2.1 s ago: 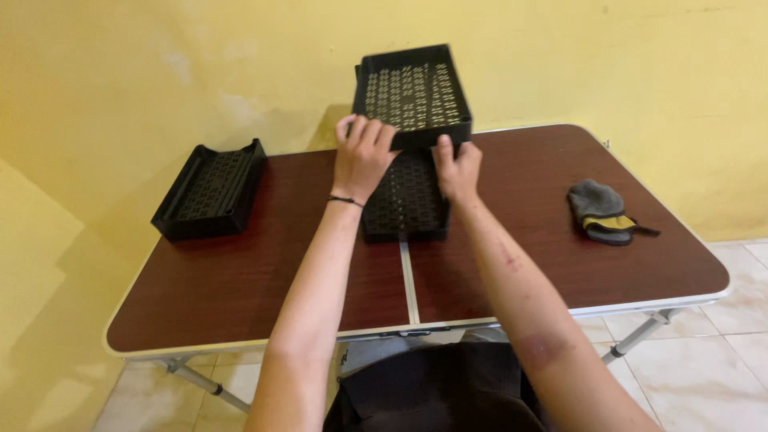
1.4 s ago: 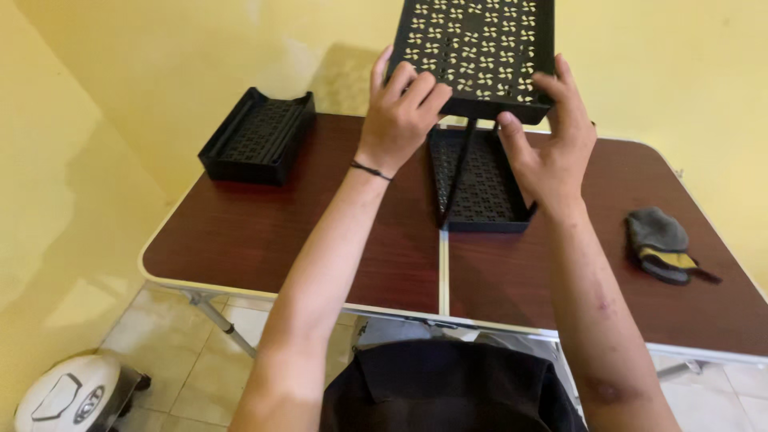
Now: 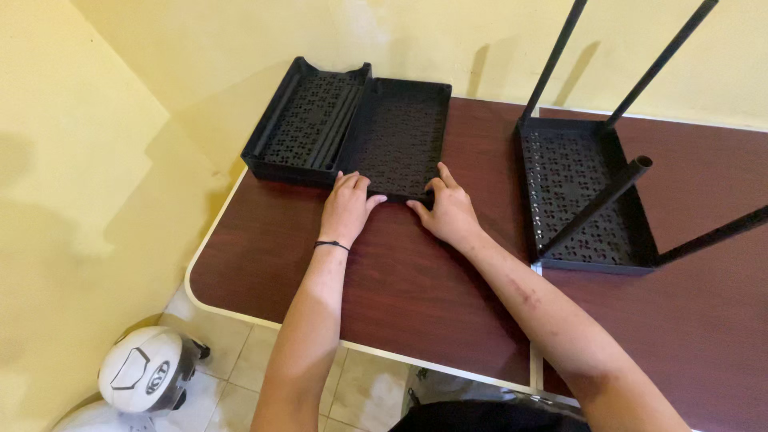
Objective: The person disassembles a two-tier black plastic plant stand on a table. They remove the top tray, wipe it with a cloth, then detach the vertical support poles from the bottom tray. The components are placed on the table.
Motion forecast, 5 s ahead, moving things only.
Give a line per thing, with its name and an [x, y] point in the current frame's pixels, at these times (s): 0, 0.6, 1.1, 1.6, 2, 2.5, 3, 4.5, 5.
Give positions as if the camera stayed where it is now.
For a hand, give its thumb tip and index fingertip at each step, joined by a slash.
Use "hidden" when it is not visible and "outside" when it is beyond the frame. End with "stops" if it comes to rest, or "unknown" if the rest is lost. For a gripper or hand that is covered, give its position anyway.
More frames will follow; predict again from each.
black tray with upright poles: [584, 194] [584, 194] [584, 194] [575, 168] [569, 171] stops
black support pole: [716, 235] [716, 235] [671, 208] [636, 202] [639, 208] [643, 211] [633, 207] [643, 210] [648, 213]
left hand: [383, 198]/[365, 182] [490, 251]/[475, 199] [519, 236]/[508, 202] [559, 260]/[559, 223] [582, 241]/[579, 224] [582, 241]/[582, 231] stops
right hand: [411, 205]/[431, 190] [648, 218]/[649, 235] [698, 186]/[726, 166] [617, 201]/[610, 216] [614, 201]/[615, 229] [616, 205]/[622, 231] [605, 207]/[617, 229] [614, 214]/[633, 233] [622, 207]/[624, 231]

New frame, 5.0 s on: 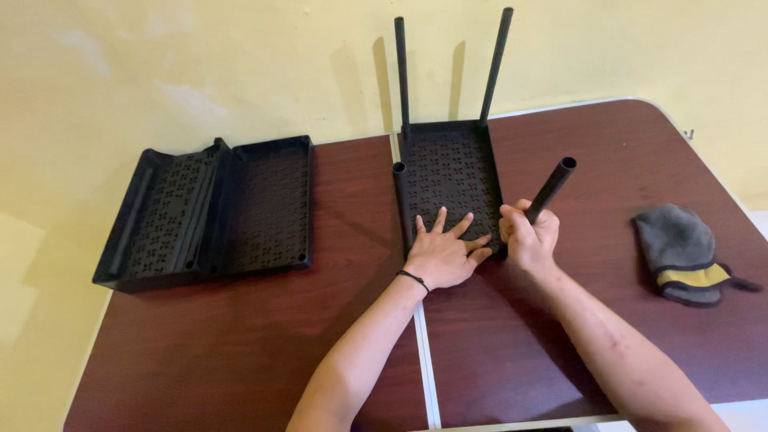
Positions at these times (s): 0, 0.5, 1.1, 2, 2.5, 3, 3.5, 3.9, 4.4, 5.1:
black tray with upright poles: [451, 190] [457, 193] [455, 196] [463, 194] [446, 195] [448, 193] [439, 195] [439, 194] [442, 196] [436, 199]
black support pole: [536, 204] [580, 172] [478, 168] hidden hidden hidden hidden hidden hidden hidden
black support pole: [496, 65] [496, 65] [496, 65] [496, 65] [496, 65] [570, 162] [557, 176] [553, 196] [553, 181] [548, 179]
left hand: [487, 255]/[489, 239] [487, 256]/[489, 242] [478, 274]/[472, 253] [381, 224]/[390, 220] [455, 226]/[439, 208] [449, 219]/[436, 199] [486, 230]/[444, 185] [485, 231]/[445, 185] [486, 231]/[446, 187] [483, 231]/[441, 190]
right hand: [508, 209]/[516, 232] [543, 183]/[554, 197] [471, 181]/[492, 154] [465, 222]/[485, 223] [605, 149]/[638, 136] [527, 176]/[542, 203] [515, 199]/[535, 218] [513, 201]/[523, 224] [509, 200]/[529, 219] [505, 194]/[519, 214]

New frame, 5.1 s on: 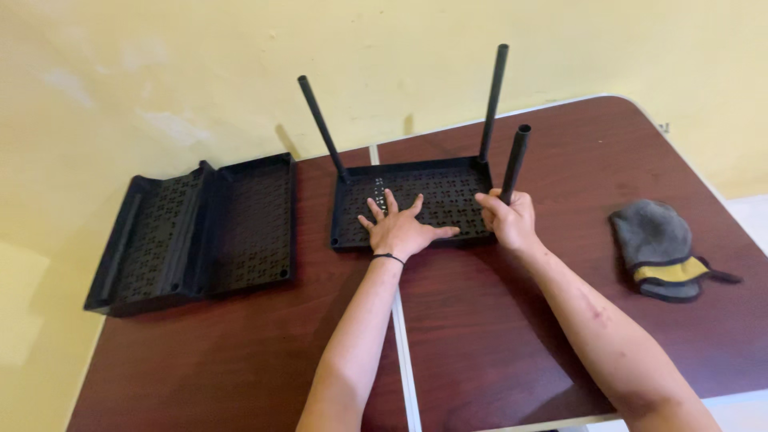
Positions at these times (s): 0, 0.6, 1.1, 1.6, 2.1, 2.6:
black support pole: [510, 178] [515, 171] [506, 177] [514, 173] [499, 175] [517, 162]
right hand: [480, 194]/[494, 213] [480, 188]/[491, 209] [481, 214]/[508, 212] [488, 182]/[492, 204] [479, 194]/[496, 211] [489, 180]/[497, 198]

